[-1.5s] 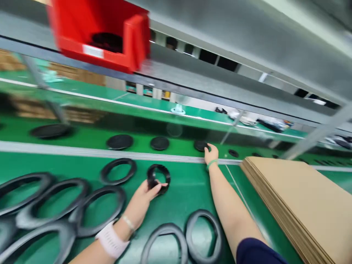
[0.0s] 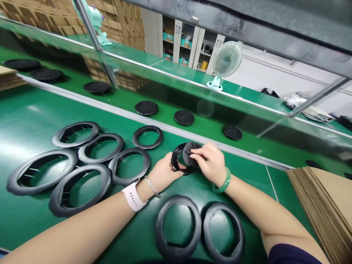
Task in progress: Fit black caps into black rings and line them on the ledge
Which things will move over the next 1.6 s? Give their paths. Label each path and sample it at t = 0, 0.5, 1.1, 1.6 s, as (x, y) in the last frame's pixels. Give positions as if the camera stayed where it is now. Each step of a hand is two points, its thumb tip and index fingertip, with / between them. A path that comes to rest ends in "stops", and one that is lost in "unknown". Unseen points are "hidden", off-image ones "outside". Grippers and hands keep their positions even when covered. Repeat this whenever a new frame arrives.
right hand: (194, 150)/(192, 150) (186, 160)/(185, 159) (186, 160)/(185, 159) (185, 160)/(181, 153)

